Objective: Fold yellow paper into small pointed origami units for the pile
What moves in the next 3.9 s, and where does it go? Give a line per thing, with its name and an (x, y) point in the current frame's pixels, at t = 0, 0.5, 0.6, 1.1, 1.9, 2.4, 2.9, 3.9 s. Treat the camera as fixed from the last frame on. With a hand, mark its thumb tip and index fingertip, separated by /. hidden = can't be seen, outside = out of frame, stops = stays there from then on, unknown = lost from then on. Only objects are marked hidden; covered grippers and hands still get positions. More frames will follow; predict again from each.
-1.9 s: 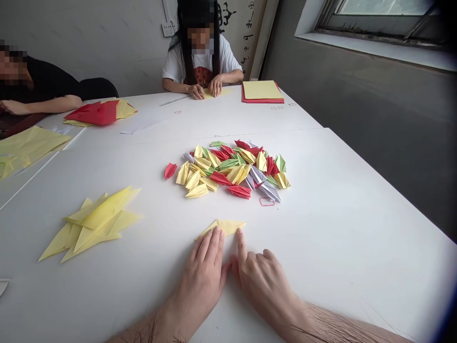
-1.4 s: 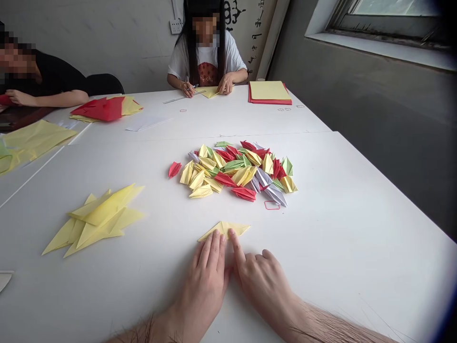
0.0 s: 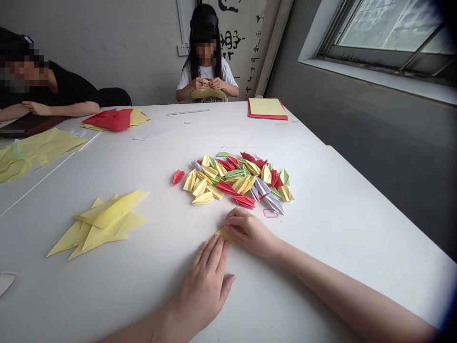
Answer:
right hand: (227, 226)/(220, 227) (225, 232)/(225, 236) (226, 233)/(225, 237) (238, 236)/(224, 236) (239, 240)/(225, 237) (241, 249)/(228, 235) (247, 255)/(230, 235) (262, 256)/(235, 231)

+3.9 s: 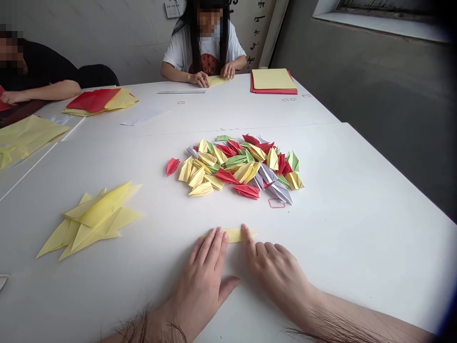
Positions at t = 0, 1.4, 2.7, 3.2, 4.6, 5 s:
small yellow folded paper unit: (231, 234) (225, 210) (225, 215) (220, 222) (219, 220) (223, 219)
left hand: (237, 275)/(229, 236) (233, 220)/(221, 230) (227, 212)/(227, 219) (221, 222)/(220, 221) (219, 220)/(222, 219) (218, 224)/(222, 228)
right hand: (267, 252)/(237, 227) (247, 197)/(251, 184) (230, 205)/(228, 215) (230, 220)/(224, 219) (229, 220)/(224, 224) (240, 230)/(224, 227)

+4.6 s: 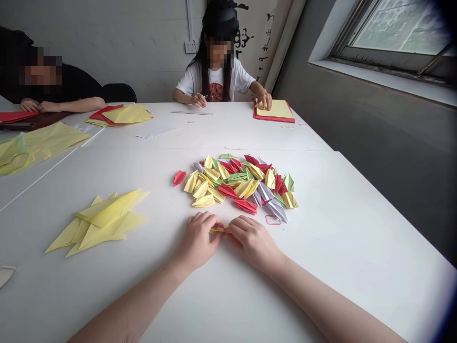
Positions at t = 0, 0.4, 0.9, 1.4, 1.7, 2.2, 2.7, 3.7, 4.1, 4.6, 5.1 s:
small yellow folded paper unit: (219, 231) (223, 230) (223, 229) (225, 230) (226, 230) (223, 230) (226, 223) (224, 226) (224, 231) (221, 225) (218, 228)
left hand: (220, 231)/(222, 231) (219, 235)/(222, 239) (224, 248)/(225, 240) (220, 235)/(227, 234) (221, 234)/(226, 236) (220, 231)/(222, 237) (227, 233)/(228, 228) (224, 226)/(227, 231) (228, 232)/(227, 238) (224, 226)/(224, 232) (224, 226)/(229, 222)
right hand: (229, 232)/(224, 235) (238, 242)/(224, 237) (235, 241)/(228, 239) (235, 234)/(227, 236) (234, 236)/(227, 236) (231, 231)/(224, 232) (225, 235)/(232, 232) (229, 226)/(232, 229) (228, 229)/(229, 233) (226, 230)/(227, 231) (230, 229)/(227, 233)

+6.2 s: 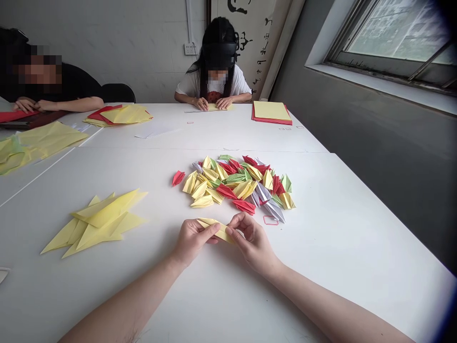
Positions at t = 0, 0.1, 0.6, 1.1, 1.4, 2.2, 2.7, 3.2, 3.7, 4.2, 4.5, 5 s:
small yellow folded paper unit: (219, 231) (219, 231) (220, 232) (223, 240) (228, 233) (224, 227) (226, 225) (225, 228) (226, 230) (224, 228) (224, 226) (228, 229)
left hand: (220, 224)/(223, 230) (221, 224)/(219, 229) (223, 229)/(221, 237) (221, 225)/(221, 239) (226, 234)/(219, 241) (222, 225)/(229, 237) (228, 235)/(234, 245) (228, 235)/(225, 248) (228, 239)/(226, 250) (226, 234)/(222, 245) (222, 226)/(227, 239) (225, 232)/(227, 246)
right hand: (228, 227)/(232, 230) (227, 226)/(232, 229) (222, 235)/(225, 239) (226, 233)/(229, 244) (231, 226)/(230, 218) (229, 223)/(228, 236) (223, 230)/(223, 238) (224, 229)/(219, 240) (222, 234)/(222, 240) (226, 229)/(229, 226) (229, 228)/(231, 230) (227, 232)/(216, 226)

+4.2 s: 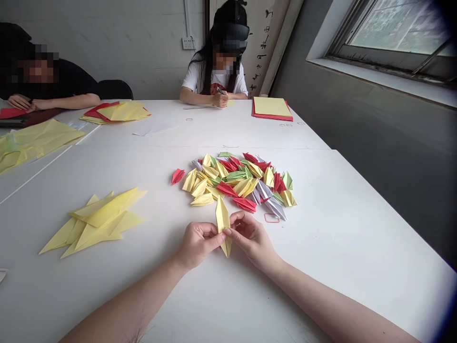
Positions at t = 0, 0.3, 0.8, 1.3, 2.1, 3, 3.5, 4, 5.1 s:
small yellow folded paper unit: (224, 227) (225, 225) (228, 228) (227, 228) (225, 229) (234, 228) (234, 229) (234, 228) (228, 221)
left hand: (227, 233)/(222, 244) (222, 224)/(228, 238) (226, 231)/(228, 245) (225, 228)/(236, 234) (222, 227)/(232, 231) (236, 244)/(229, 217) (228, 231)/(237, 242) (237, 249)/(241, 252) (228, 230)/(231, 229)
right hand: (227, 228)/(230, 224) (230, 226)/(232, 229) (228, 231)/(216, 225) (226, 227)/(216, 221) (229, 233)/(216, 233) (223, 228)/(228, 237) (227, 223)/(229, 238) (225, 225)/(231, 245) (227, 224)/(225, 226)

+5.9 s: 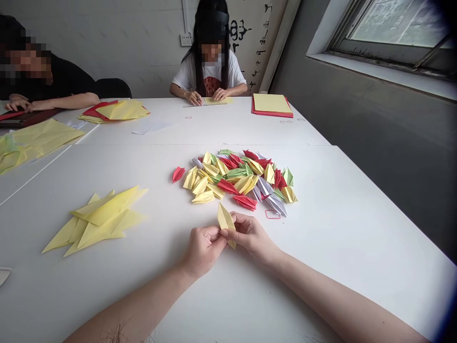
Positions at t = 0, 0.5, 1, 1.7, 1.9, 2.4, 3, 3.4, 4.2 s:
small yellow folded paper unit: (227, 225) (227, 224) (225, 224) (225, 238) (224, 236) (226, 229) (225, 231) (228, 238) (224, 224)
left hand: (233, 236)/(233, 244) (233, 234)/(230, 248) (230, 229)/(234, 236) (222, 221)/(233, 228) (221, 221)/(234, 225) (228, 225)/(228, 209) (238, 234)/(234, 237) (238, 243)/(229, 253) (221, 216)/(228, 228)
right hand: (223, 234)/(230, 233) (226, 229)/(227, 234) (231, 220)/(226, 231) (231, 226)/(221, 227) (233, 227)/(218, 227) (236, 217)/(229, 216) (229, 223)/(230, 228) (227, 221)/(231, 233) (231, 220)/(227, 214)

